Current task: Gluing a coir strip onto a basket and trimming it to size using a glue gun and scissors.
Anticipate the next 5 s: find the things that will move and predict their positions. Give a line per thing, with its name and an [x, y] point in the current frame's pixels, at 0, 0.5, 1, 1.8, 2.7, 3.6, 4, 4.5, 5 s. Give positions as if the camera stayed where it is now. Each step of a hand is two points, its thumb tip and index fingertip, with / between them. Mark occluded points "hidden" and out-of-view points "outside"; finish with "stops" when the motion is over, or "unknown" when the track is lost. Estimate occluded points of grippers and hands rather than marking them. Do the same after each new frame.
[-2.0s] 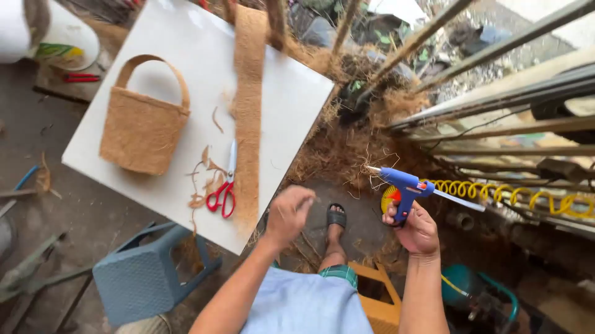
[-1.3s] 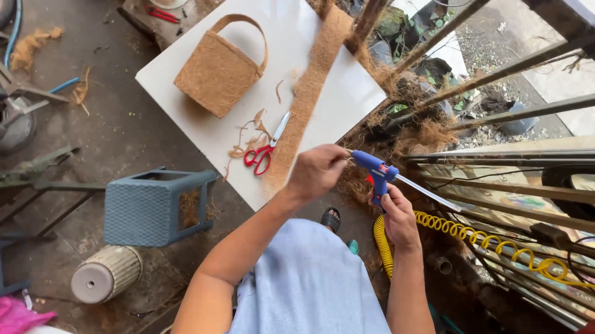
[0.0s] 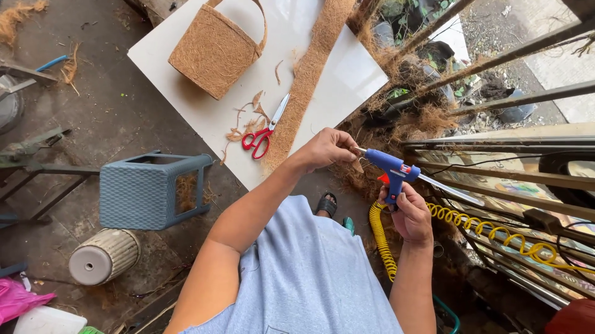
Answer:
blue glue gun: [393, 169] [410, 155] [356, 78] [355, 75] stops
small leaf-shaped coir piece: [357, 164] [304, 156] [282, 186] [284, 140] [287, 147] [224, 156] [216, 152] [215, 143] [215, 133]
small leaf-shaped coir piece: [257, 98] [257, 98] [257, 98] [257, 98] [257, 98] [257, 98] [257, 98] [256, 95] [258, 82]
left hand: [354, 157]/[359, 151] [297, 149]/[291, 118] [275, 185]/[263, 163] [276, 137]/[260, 115] [283, 148]/[271, 115] [220, 150]/[219, 144] [211, 146]/[210, 140] [210, 137]/[209, 130] [218, 135]/[210, 125]
right hand: [403, 194]/[387, 182] [404, 184]/[398, 171] [353, 98]/[352, 96] [352, 98]/[363, 87] [278, 138]/[277, 138] [299, 158]/[298, 144] [282, 136]/[283, 146] [256, 97]/[266, 102] [263, 87]/[264, 88]

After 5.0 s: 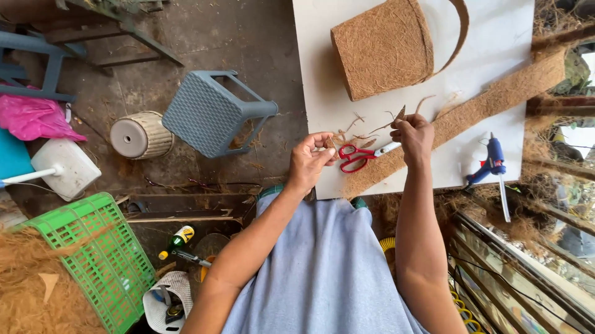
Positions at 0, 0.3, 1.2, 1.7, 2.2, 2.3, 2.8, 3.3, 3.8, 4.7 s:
small leaf-shaped coir piece: [331, 145] [356, 149] [352, 144] [340, 139] [349, 137] [352, 138] [352, 142] [351, 145] [350, 143] [347, 141]
small leaf-shaped coir piece: [400, 117] [411, 138] [398, 151] [383, 161] [370, 165] [373, 162] [365, 151] [357, 151] [356, 147] [352, 146]
left hand: [333, 150]/[330, 134] [355, 146]/[355, 138] [353, 139]/[357, 134] [341, 131]/[347, 126] [348, 147]/[353, 129] [350, 148]/[353, 130] [353, 151]/[354, 141] [349, 152]/[350, 142] [348, 150]/[347, 139] [347, 146]/[342, 137]
right hand: [399, 121]/[398, 121] [405, 144]/[406, 143] [392, 156]/[406, 148] [370, 168]/[390, 159] [370, 171]/[372, 161] [369, 168]/[377, 158] [363, 160]/[375, 151] [357, 158]/[372, 146] [355, 155]/[355, 155] [342, 156]/[351, 154]

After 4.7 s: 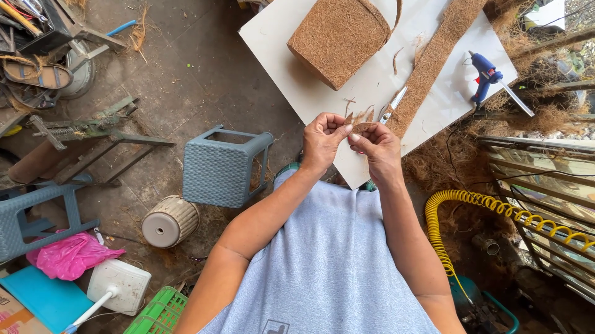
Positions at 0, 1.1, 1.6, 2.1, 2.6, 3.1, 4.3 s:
small leaf-shaped coir piece: [349, 121] [333, 121] [316, 127] [308, 134] [339, 131] [366, 136] [374, 138]
small leaf-shaped coir piece: [356, 122] [338, 121] [320, 122] [319, 127] [343, 127] [370, 132] [379, 135]
small leaf-shaped coir piece: [368, 116] [368, 116] [368, 116] [365, 114] [384, 122] [398, 139] [389, 139]
left hand: [352, 124]/[343, 120] [340, 128]/[335, 113] [315, 131]/[314, 124] [321, 139]/[313, 128] [343, 135]/[340, 129] [367, 140]/[365, 136] [376, 140]/[373, 136]
right hand: [352, 135]/[358, 129] [368, 134]/[373, 124] [388, 125]/[387, 121] [367, 121]/[372, 120] [387, 126]/[387, 121] [405, 150]/[406, 144] [391, 144]/[395, 138]

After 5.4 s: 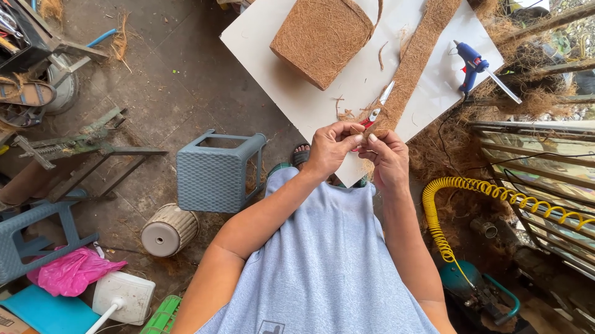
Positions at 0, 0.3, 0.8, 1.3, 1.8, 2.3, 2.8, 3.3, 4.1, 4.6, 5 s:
small leaf-shaped coir piece: [361, 134] [355, 128] [357, 131] [352, 128] [353, 131] [349, 127] [344, 123] [346, 123] [349, 126] [371, 127] [414, 144]
small leaf-shaped coir piece: hidden hidden hidden hidden hidden hidden [350, 126] [352, 123] [357, 127] [381, 130] [423, 145]
small leaf-shaped coir piece: [369, 135] [369, 136] [366, 138] [380, 130] [365, 133] [364, 131] [359, 130] [360, 129] [366, 132] [388, 139] [433, 153]
left hand: [364, 136]/[363, 127] [361, 134]/[361, 121] [362, 137]/[363, 124] [356, 137]/[355, 124] [356, 138]/[356, 128] [350, 133]/[349, 125] [345, 130]/[342, 116] [343, 129]/[339, 116] [352, 136]/[349, 116] [366, 136]/[364, 120] [412, 157]/[417, 134]
right hand: [371, 135]/[370, 137] [371, 139]/[370, 141] [370, 139]/[378, 140] [376, 133]/[385, 141] [359, 139]/[369, 140] [355, 135]/[363, 136] [361, 132]/[356, 134] [354, 135]/[356, 138] [354, 135]/[356, 137] [374, 140]/[378, 138] [417, 151]/[415, 152]

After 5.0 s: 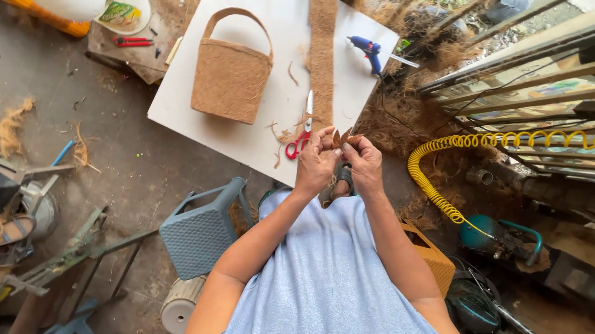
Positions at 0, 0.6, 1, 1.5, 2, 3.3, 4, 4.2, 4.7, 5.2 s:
small leaf-shaped coir piece: [337, 138] [445, 119] [518, 120] [551, 137] outside outside outside outside outside outside
small leaf-shaped coir piece: [345, 136] [447, 116] [521, 117] [555, 134] outside outside outside outside outside outside
small leaf-shaped coir piece: [353, 140] [456, 126] [522, 129] [586, 139] outside hidden hidden hidden hidden hidden
left hand: [339, 151]/[333, 129] [449, 127]/[446, 119] [521, 129]/[519, 115] [549, 138]/[554, 128] outside outside outside outside outside outside
right hand: [344, 143]/[343, 145] [446, 136]/[452, 111] [514, 129]/[521, 123] [543, 149]/[546, 144] outside outside outside outside outside outside

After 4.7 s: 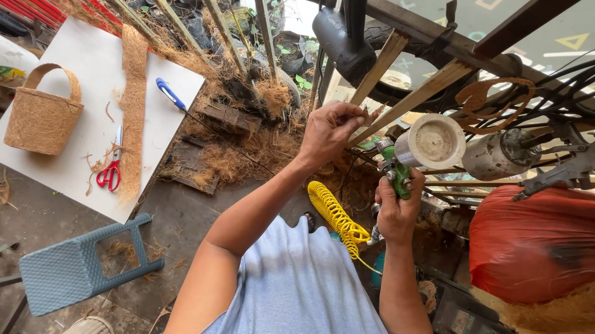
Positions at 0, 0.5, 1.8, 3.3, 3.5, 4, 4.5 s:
green spray gun with metal cup: [402, 164] [406, 168] [390, 169] outside outside [545, 143] hidden
small leaf-shaped coir piece: [368, 115] [358, 120] hidden [347, 166] [351, 172] [348, 158] [268, 157]
small leaf-shaped coir piece: [376, 112] [365, 119] hidden [348, 162] [352, 167] [349, 154] [267, 153]
left hand: [363, 119]/[360, 115] [352, 124]/[356, 114] [347, 161]/[345, 157] [344, 178]/[346, 171] [348, 179]/[350, 175] [344, 164]/[345, 166] [269, 167]/[267, 162]
right hand: [386, 176]/[393, 167] [389, 183]/[394, 174] [380, 186]/[384, 179] outside [588, 136]/outside [562, 132]/outside [364, 159]/[362, 153]

